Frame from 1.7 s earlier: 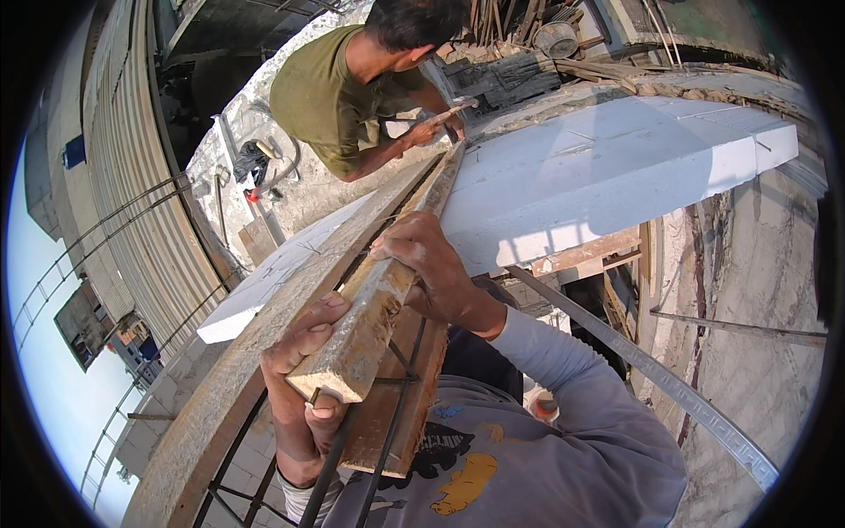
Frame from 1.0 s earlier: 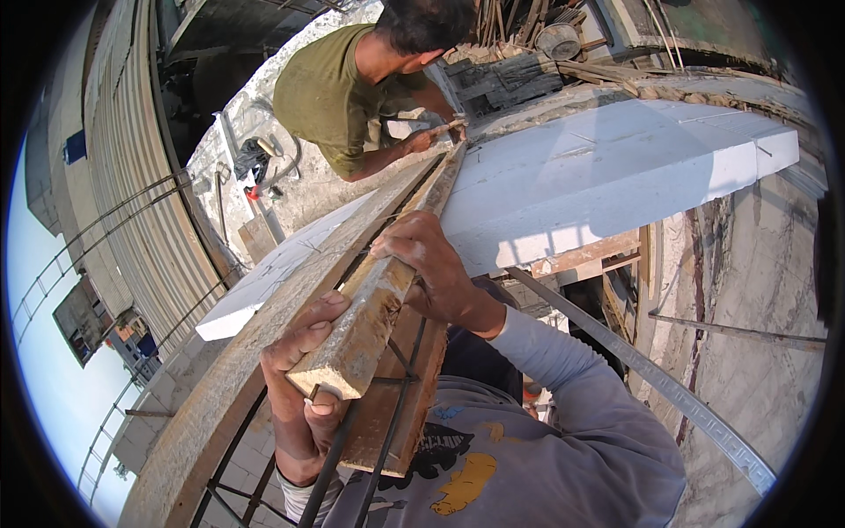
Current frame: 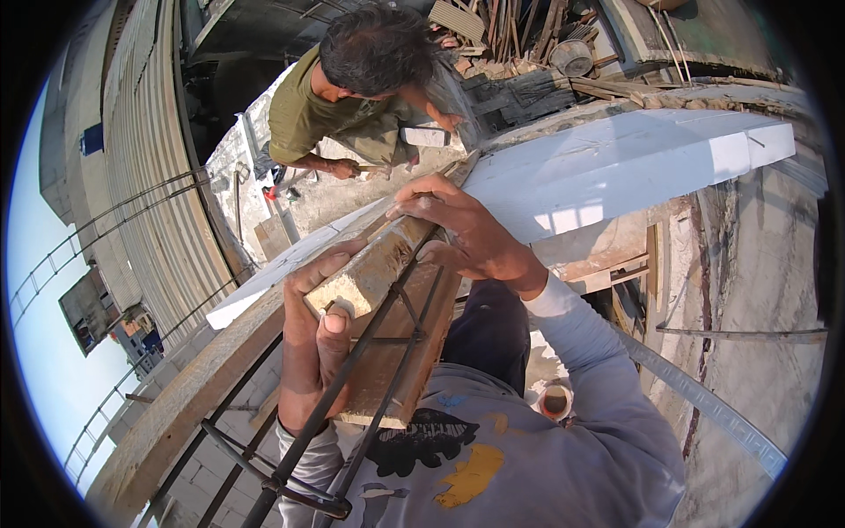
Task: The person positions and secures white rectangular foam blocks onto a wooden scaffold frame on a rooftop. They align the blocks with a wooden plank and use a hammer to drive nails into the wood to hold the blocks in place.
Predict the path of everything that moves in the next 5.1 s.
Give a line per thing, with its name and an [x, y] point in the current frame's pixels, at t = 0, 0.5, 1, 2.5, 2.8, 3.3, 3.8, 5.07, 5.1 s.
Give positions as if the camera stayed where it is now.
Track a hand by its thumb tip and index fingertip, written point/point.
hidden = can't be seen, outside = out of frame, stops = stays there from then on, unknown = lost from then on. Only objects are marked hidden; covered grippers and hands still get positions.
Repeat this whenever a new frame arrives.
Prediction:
narrow pale wooden plank: [389, 251] [376, 260] [385, 244] [365, 266] [353, 257] [371, 244] [333, 274] [385, 310] [384, 311]
left hand: [340, 314]/[343, 260] [341, 300]/[341, 246] [339, 306]/[353, 247] [330, 289]/[316, 206] [341, 297]/[308, 218] [385, 319]/[310, 214] [446, 382]/[348, 236] [429, 388]/[408, 326] [428, 387]/[406, 326]
right hand: [417, 258]/[399, 202] [475, 214]/[443, 163] [549, 187]/[540, 163] [351, 307]/[332, 230] [341, 284]/[353, 218] [377, 224]/[380, 172] [509, 238]/[513, 217] [485, 226]/[492, 221] [484, 226]/[492, 222]

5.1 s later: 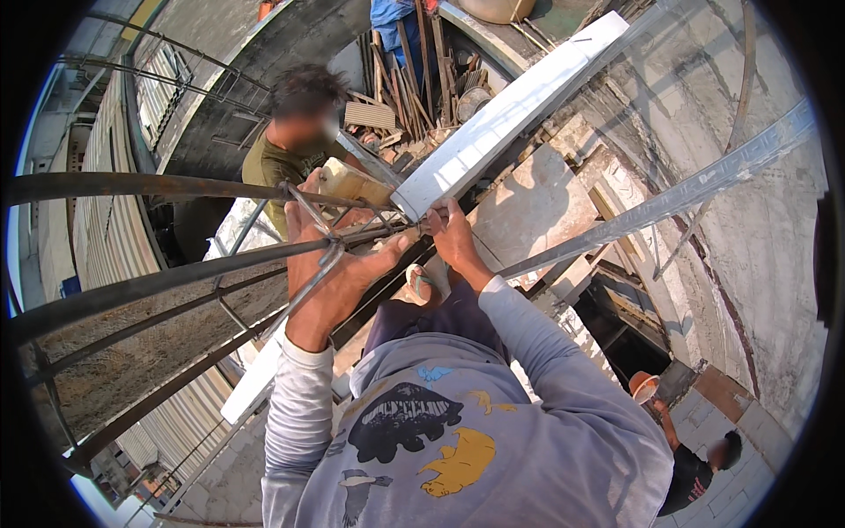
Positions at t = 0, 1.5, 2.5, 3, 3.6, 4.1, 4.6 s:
left hand: [405, 243]/[374, 212] [390, 254]/[322, 196] [410, 252]/[350, 194] [420, 277]/[365, 217] [419, 273]/[364, 216] [416, 262]/[359, 206] [423, 269]/[366, 210]
right hand: [430, 212]/[435, 208] [443, 224]/[442, 225] [454, 221]/[456, 225] stops

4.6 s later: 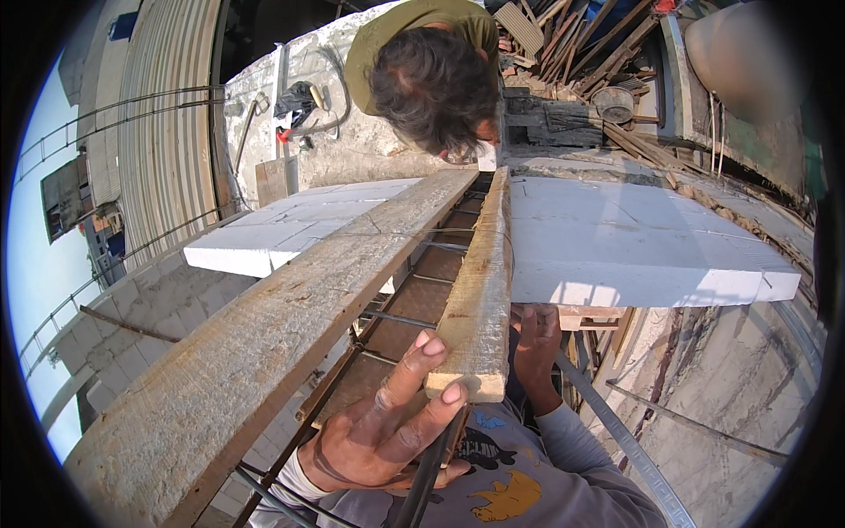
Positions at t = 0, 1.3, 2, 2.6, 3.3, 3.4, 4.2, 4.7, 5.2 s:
left hand: [463, 451]/[466, 386] [459, 454]/[472, 394] [457, 454]/[476, 397] stops

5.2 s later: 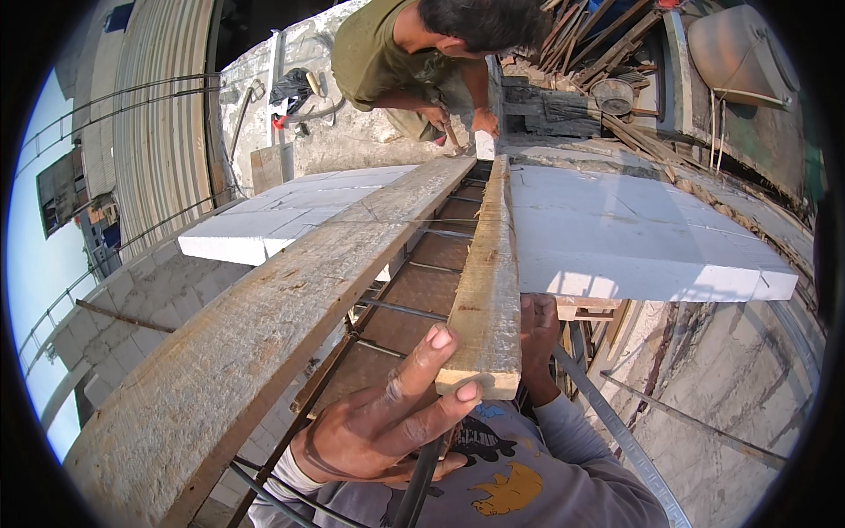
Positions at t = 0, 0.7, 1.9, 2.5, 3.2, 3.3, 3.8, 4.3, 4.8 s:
narrow pale wooden plank: [490, 280] [490, 280] [490, 281] [490, 281] [491, 280] [490, 281] [491, 280] [491, 292] [494, 335]
left hand: [448, 448]/[474, 394] [459, 455]/[487, 384] [461, 451]/[487, 386] [463, 452]/[486, 386] [463, 451]/[485, 385] [462, 452]/[485, 386] [459, 452]/[484, 384] [459, 425]/[468, 367] [452, 409]/[453, 333]
right hand: [525, 298]/[523, 299] [525, 298]/[524, 298] [525, 297]/[522, 298] [524, 298]/[523, 298] [524, 298]/[522, 298] [524, 297]/[522, 298] [524, 298]/[522, 297] [523, 296]/[518, 292] [509, 283]/[505, 276]

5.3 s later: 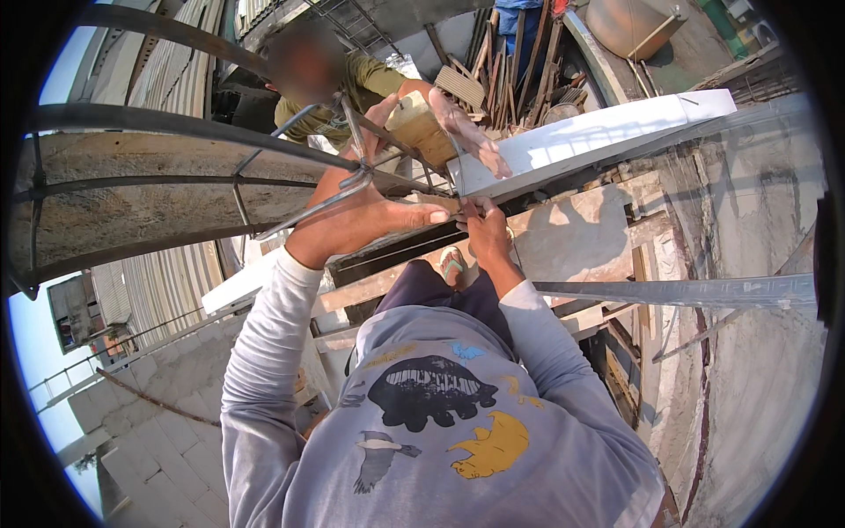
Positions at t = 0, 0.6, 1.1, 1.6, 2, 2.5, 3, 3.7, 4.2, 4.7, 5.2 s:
narrow pale wooden plank: [420, 129] [383, 131] [388, 127] [391, 123] [397, 116] [389, 123] [397, 115] [395, 123] [393, 130] [394, 116] hidden
left hand: [438, 211]/[391, 100] [444, 218]/[386, 102] [441, 214]/[379, 104] [437, 208]/[384, 103] [457, 202]/[401, 101] [458, 208]/[405, 101] [452, 201]/[395, 98] [440, 201]/[386, 104] [438, 215]/[387, 109] [460, 201]/[394, 114] [347, 298]/[312, 274]
right hand: [463, 200]/[461, 204] [472, 193]/[468, 197] [474, 202]/[472, 200] [470, 210]/[469, 204] [463, 214]/[465, 213] [447, 221]/[445, 215] [438, 222]/[441, 220] [428, 220]/[429, 223] [440, 225]/[443, 224] [452, 208]/[454, 210] [491, 199]/[498, 198]

